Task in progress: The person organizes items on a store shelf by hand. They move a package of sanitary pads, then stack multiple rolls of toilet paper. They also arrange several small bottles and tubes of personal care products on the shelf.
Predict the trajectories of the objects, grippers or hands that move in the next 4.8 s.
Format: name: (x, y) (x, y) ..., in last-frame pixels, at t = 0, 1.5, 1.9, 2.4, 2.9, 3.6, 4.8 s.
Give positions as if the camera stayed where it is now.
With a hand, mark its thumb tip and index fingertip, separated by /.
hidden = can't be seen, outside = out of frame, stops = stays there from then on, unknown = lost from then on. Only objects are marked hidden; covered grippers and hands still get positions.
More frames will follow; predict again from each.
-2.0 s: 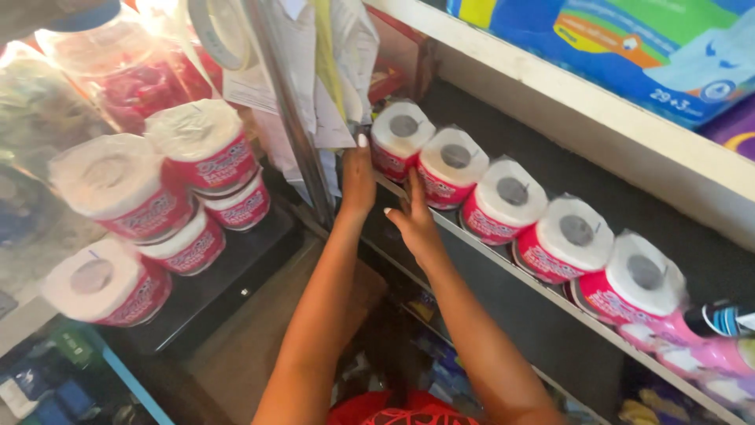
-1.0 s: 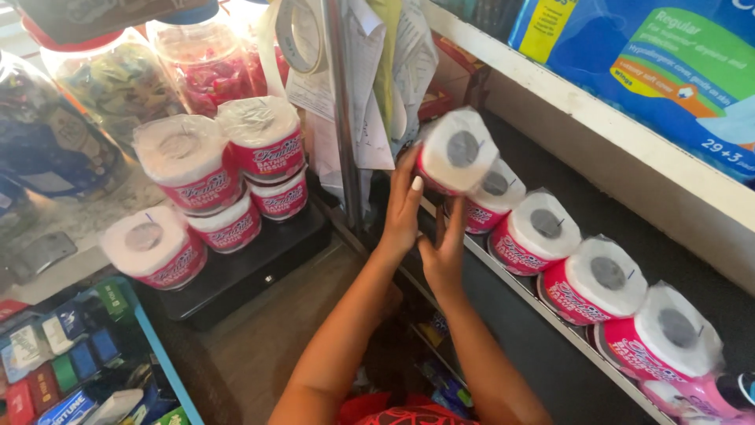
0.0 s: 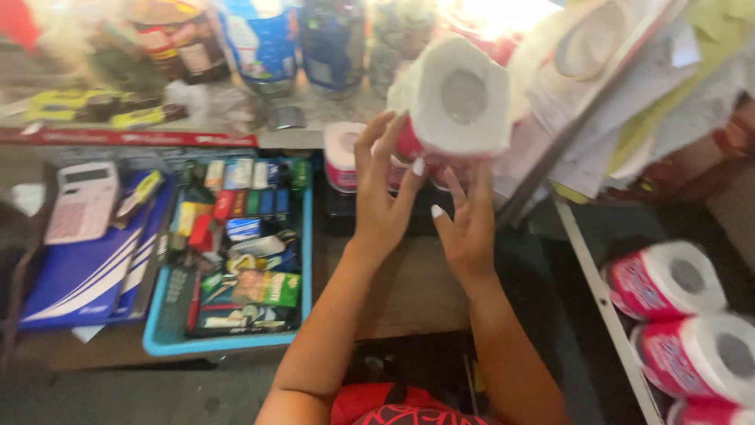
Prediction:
pink-wrapped toilet paper roll: (454, 104) (345, 108) stops
pink-wrapped toilet paper roll: (663, 281) (663, 281) (663, 281) (670, 270) (707, 195) (518, 46) (524, 53)
left hand: (420, 164)/(402, 116) (562, 217)/(575, 171) (616, 266)/(640, 234) (616, 257)/(640, 243) (609, 221)/(637, 173) (460, 107)/(480, 39) (630, 283)/(681, 247)
right hand: (438, 209)/(486, 154) (579, 255)/(669, 231) (606, 313)/(694, 314) (599, 313)/(679, 305) (595, 266)/(701, 260) (515, 127)/(555, 62) (670, 352)/outside

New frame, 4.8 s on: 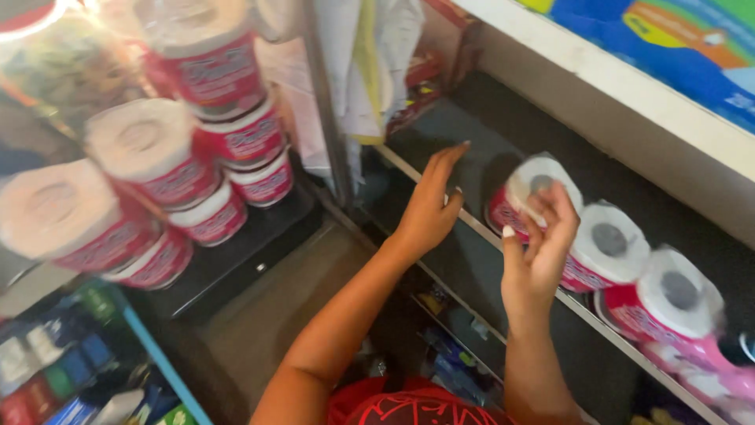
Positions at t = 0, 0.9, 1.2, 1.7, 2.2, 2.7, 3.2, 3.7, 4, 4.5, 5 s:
pink-wrapped toilet paper roll: (531, 196) (507, 168) (451, 138) (190, 61) (88, 93) (76, 99) (99, 106) stops
pink-wrapped toilet paper roll: (604, 248) (604, 248) (604, 248) (604, 248) (604, 248) (604, 248) (604, 248) (604, 248) (604, 248) (598, 248) (540, 191)
left hand: (455, 194)/(465, 144) (463, 201)/(475, 150) (404, 190)/(406, 128) (145, 158)/(44, 105) (111, 175)/(9, 109) (107, 178)/outside (250, 180)/(188, 123) (464, 200)/(469, 140) (526, 234)/(546, 190) (557, 258)/(571, 214) (483, 214)/(504, 159)
right hand: (508, 232)/(557, 189) (503, 251)/(539, 201) (460, 227)/(488, 166) (279, 178)/(268, 77) (205, 178)/(152, 79) (205, 175)/(164, 90) (340, 187)/(336, 114) (536, 238)/(568, 186) (620, 301)/(648, 266) (604, 306)/(638, 275) (554, 256)/(592, 209)

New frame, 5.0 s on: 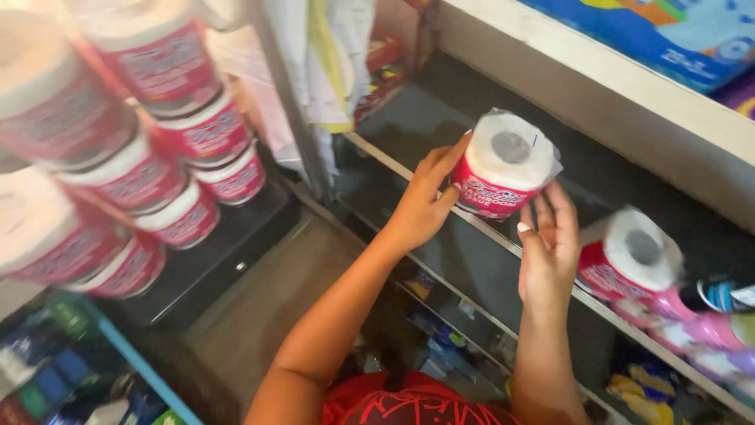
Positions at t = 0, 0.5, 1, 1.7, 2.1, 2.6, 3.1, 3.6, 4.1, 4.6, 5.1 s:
pink-wrapped toilet paper roll: (505, 165) (298, 109) outside outside stops
pink-wrapped toilet paper roll: (628, 255) (628, 255) (628, 255) (628, 255) (628, 255) (628, 255) (613, 260) (573, 225) (324, 73) outside outside
left hand: (453, 191)/(468, 135) (271, 213)/(224, 133) outside outside (255, 192)/(181, 137) (523, 252)/(542, 194) (565, 279)/(579, 233) (532, 271)/(539, 216) (300, 209)/(226, 135) (114, 33)/outside (154, 36)/outside
right hand: (522, 227)/(554, 179) (366, 204)/(366, 128) (92, 218)/outside (131, 237)/(75, 145) (332, 203)/(346, 122) (598, 316)/(659, 288) (588, 323)/(645, 294) (552, 294)/(603, 251) (369, 207)/(415, 116) (184, 16)/outside (212, 34)/outside

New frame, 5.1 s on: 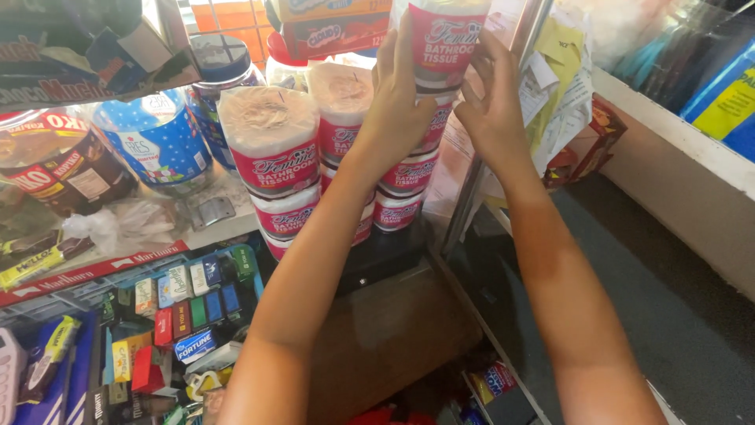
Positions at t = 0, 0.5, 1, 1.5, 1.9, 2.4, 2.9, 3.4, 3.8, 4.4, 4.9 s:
pink-wrapped toilet paper roll: (446, 41) (444, 58) (444, 58) hidden hidden hidden hidden hidden hidden hidden hidden
black tube with white label: outside outside outside outside outside outside (455, 237) (430, 214) (426, 212) (432, 207) (432, 207)
left hand: (425, 98)/(403, 17) (465, 123)/(440, 42) (694, 341)/(735, 282) outside outside outside/(700, 357) (445, 286)/(436, 239) (421, 255)/(415, 218) (420, 253)/(411, 217) (466, 271)/(461, 226) outside
right hand: (461, 106)/(480, 32) (519, 158)/(551, 100) outside outside outside outside/(747, 384) (458, 283)/(467, 242) (435, 261)/(439, 222) (435, 258)/(438, 217) (494, 293)/(503, 249) outside

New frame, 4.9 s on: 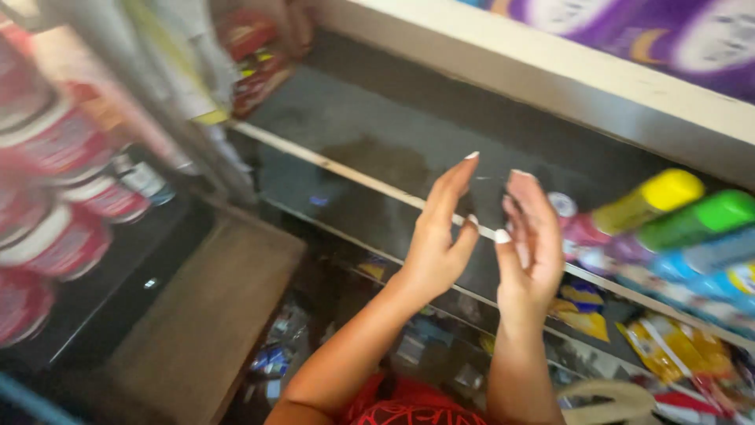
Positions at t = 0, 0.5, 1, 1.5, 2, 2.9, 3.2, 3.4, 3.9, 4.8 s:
yellow-capped bottle: (646, 202) (644, 204) (617, 182) (322, 163) (160, 210) (130, 206) stops
green-capped bottle: (696, 221) (696, 221) (696, 221) (696, 221) (696, 221) (696, 221) (696, 221) (696, 221) (696, 221) (631, 175)
left hand: (468, 224)/(473, 159) (605, 247)/(635, 186) (571, 241)/(598, 172) (333, 227)/(301, 171) (192, 243)/(139, 215) (176, 228)/(108, 205) (280, 205)/(238, 161) (385, 210)/(365, 153) (620, 250)/(654, 184) (586, 231)/(610, 162)
right hand: (499, 231)/(528, 183) (607, 266)/(666, 223) (576, 247)/(643, 204) (354, 222)/(346, 162) (223, 241)/(187, 201) (240, 230)/(214, 189) (322, 206)/(315, 157) (412, 207)/(423, 158) (657, 266)/(725, 229) (591, 229)/(641, 185)

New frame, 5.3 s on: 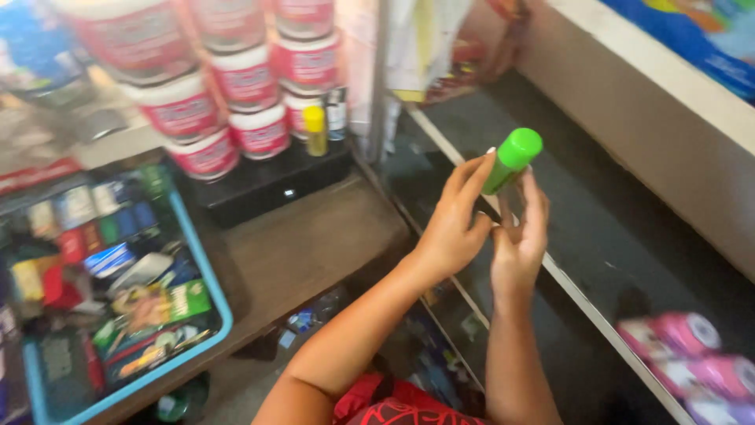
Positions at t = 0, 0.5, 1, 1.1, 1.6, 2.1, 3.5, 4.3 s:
green-capped bottle: (511, 161) (330, 146) (313, 142) (313, 140) (314, 137) (307, 130) stops
blue-capped bottle: hidden hidden hidden hidden hidden hidden outside (584, 191)
left hand: (479, 218)/(493, 153) (334, 186)/(319, 144) (316, 181)/(303, 140) (318, 181)/(300, 138) (320, 176)/(301, 143) (356, 169)/(339, 132) outside (530, 248)/(557, 187)
right hand: (496, 223)/(526, 167) (344, 192)/(346, 148) (326, 190)/(325, 147) (327, 192)/(326, 149) (333, 186)/(342, 147) (386, 190)/(393, 150) outside (550, 252)/(589, 208)

